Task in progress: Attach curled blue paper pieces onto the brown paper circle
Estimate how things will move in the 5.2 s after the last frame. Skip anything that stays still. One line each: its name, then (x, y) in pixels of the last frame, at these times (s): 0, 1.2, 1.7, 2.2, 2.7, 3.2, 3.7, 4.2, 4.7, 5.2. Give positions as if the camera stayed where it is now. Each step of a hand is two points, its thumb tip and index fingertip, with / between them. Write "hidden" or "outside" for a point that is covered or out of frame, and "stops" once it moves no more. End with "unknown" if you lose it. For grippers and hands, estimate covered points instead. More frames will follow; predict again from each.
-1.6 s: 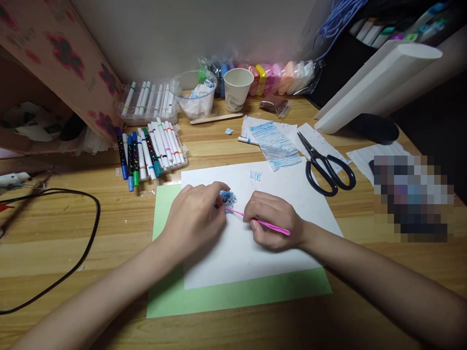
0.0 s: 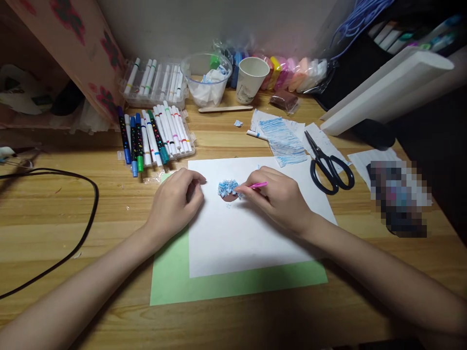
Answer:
pink stick tool: (253, 187) (250, 179) (294, 159) (287, 151) (279, 154) (273, 155) (277, 152) stops
small blue-colored paper square: (262, 170) (262, 170) (262, 170) (261, 168) (251, 174) stops
left hand: (198, 187)/(204, 184) (197, 188)/(204, 185) (196, 188)/(204, 187) (195, 188)/(202, 187) (208, 200)/(215, 184) (223, 191)/(234, 173) (229, 185)/(244, 178) (232, 191)/(242, 182) (237, 178)/(238, 178) (239, 175)/(235, 180)
right hand: (237, 188)/(248, 198) (235, 179)/(246, 191) (288, 152)/(271, 158) (261, 170)/(275, 171) (254, 171)/(270, 176) (253, 173)/(267, 174) (254, 174)/(270, 172) (257, 170)/(269, 170) (255, 170)/(266, 171) (256, 170)/(264, 171)

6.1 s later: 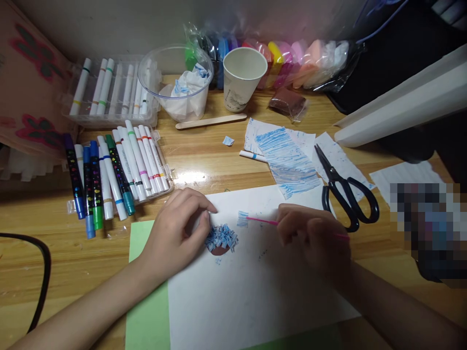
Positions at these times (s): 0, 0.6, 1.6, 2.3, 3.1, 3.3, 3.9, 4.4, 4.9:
pink stick tool: (292, 227) (273, 220) (258, 211) (265, 205) (280, 212) (270, 219) (264, 222) stops
small blue-colored paper square: (243, 219) (235, 221) (227, 230) (230, 224) (238, 234) (234, 232) (229, 233) hidden hidden
left hand: (206, 214)/(215, 214) (206, 214)/(215, 213) (207, 212)/(216, 213) (208, 214)/(218, 214) (229, 223)/(229, 234) (229, 223)/(226, 232) (217, 219)/(215, 219) (201, 216)/(206, 215) (198, 216)/(206, 215)
right hand: (313, 218)/(286, 250) (275, 202)/(272, 238) (246, 190)/(255, 229) (255, 182)/(258, 210) (280, 186)/(275, 218) (264, 198)/(263, 225) (254, 207)/(254, 229) (257, 222)/(254, 224) (255, 230)/(251, 228)

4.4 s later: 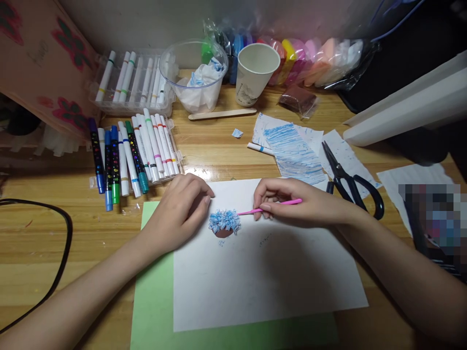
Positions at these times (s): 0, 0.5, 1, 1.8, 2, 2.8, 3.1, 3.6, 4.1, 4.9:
pink stick tool: (269, 207) (267, 205) (267, 204) (263, 199) (262, 200) (263, 202) (262, 202) (261, 202) (268, 221) (266, 230)
left hand: (208, 199)/(213, 199) (205, 198)/(212, 199) (207, 200)/(215, 200) (207, 201)/(216, 201) (208, 201)/(217, 200) (207, 201)/(216, 201) (207, 201)/(216, 201) (206, 202)/(214, 203) (219, 228)/(216, 214) (220, 234)/(221, 219)
right hand: (260, 206)/(258, 209) (258, 213)/(254, 213) (260, 212)/(257, 212) (253, 206)/(252, 208) (250, 205)/(253, 209) (245, 201)/(258, 212) (243, 200)/(260, 215) (248, 194)/(265, 215) (263, 205)/(281, 230) (258, 220)/(271, 244)

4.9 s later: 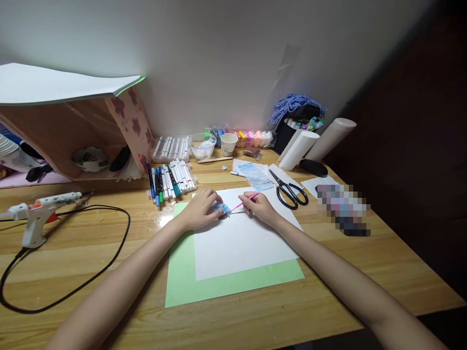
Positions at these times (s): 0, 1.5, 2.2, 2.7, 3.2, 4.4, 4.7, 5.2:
pink stick tool: (244, 202) (237, 175) (237, 171) (237, 190) (248, 219) (249, 229) (248, 228) (247, 225)
small blue-colored paper square: (224, 168) (223, 168) (223, 173) (217, 193) (223, 221) (228, 217) (227, 217) hidden
left hand: (223, 210)/(222, 205) (219, 203)/(219, 199) (214, 195)/(216, 192) (214, 193)/(213, 197) (220, 220)/(220, 223) (226, 216)/(226, 216) stops
right hand: (239, 196)/(249, 211) (229, 176)/(224, 175) (225, 172)/(226, 172) (220, 190)/(224, 190) (245, 218)/(240, 216) (246, 229)/(242, 232) (245, 228)/(240, 231) (244, 224)/(240, 227)

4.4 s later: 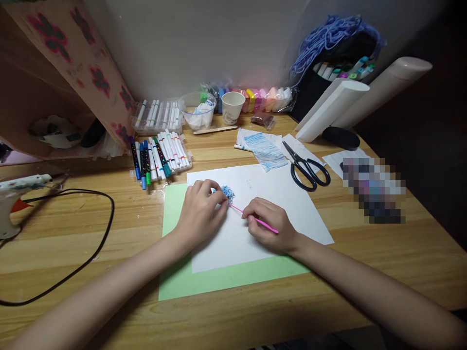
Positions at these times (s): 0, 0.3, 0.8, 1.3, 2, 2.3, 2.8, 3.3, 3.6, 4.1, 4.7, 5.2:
pink stick tool: (255, 219) (254, 218) (252, 214) (247, 203) (240, 201) (237, 194) (237, 186) (237, 189) (234, 189) (236, 181) (236, 181) (243, 179)
left hand: (226, 202)/(226, 201) (225, 197)/(224, 198) (226, 198)/(224, 198) (198, 196)/(200, 195) (199, 197)/(203, 190) stops
right hand: (250, 218)/(245, 222) (250, 217)/(244, 221) (248, 212)/(243, 217) (242, 202)/(238, 204) (235, 203)/(231, 204) (230, 196)/(232, 200) (226, 187)/(237, 196) (228, 190)/(238, 198) (226, 191)/(234, 198) (230, 187)/(229, 191) (225, 188)/(234, 192) (237, 185)/(233, 185)

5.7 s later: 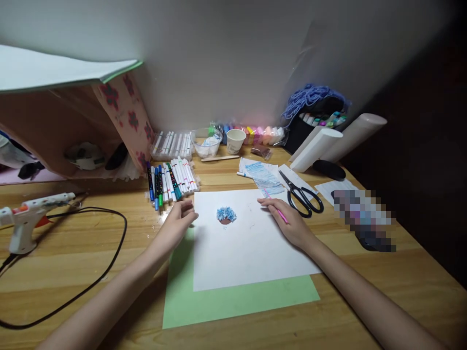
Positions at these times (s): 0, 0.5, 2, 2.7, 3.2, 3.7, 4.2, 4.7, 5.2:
pink stick tool: (279, 212) (281, 206) (266, 208) (266, 209) (262, 205) (262, 204) (261, 208) (260, 205) (267, 197)
white paper sheet: (251, 236) (250, 245) (245, 245) stops
brown circle with curled blue paper: (226, 216) (220, 225) (215, 228) (214, 229) (214, 229) (217, 228) (212, 223) stops
left hand: (197, 212)/(195, 204) (196, 227)/(194, 225) (214, 234)/(214, 224) (204, 220)/(208, 218) (196, 214)/(200, 208) (212, 233)/(224, 223) (195, 214)/(203, 205) (237, 178)/(238, 177) (262, 157)/(257, 154)
right hand: (271, 208)/(261, 207) (275, 204)/(266, 200) (260, 214)/(253, 213) (260, 215)/(254, 213) (257, 211)/(251, 210) (258, 213)/(251, 211) (257, 212)/(250, 210) (257, 209)/(254, 202) (305, 200)/(307, 195)

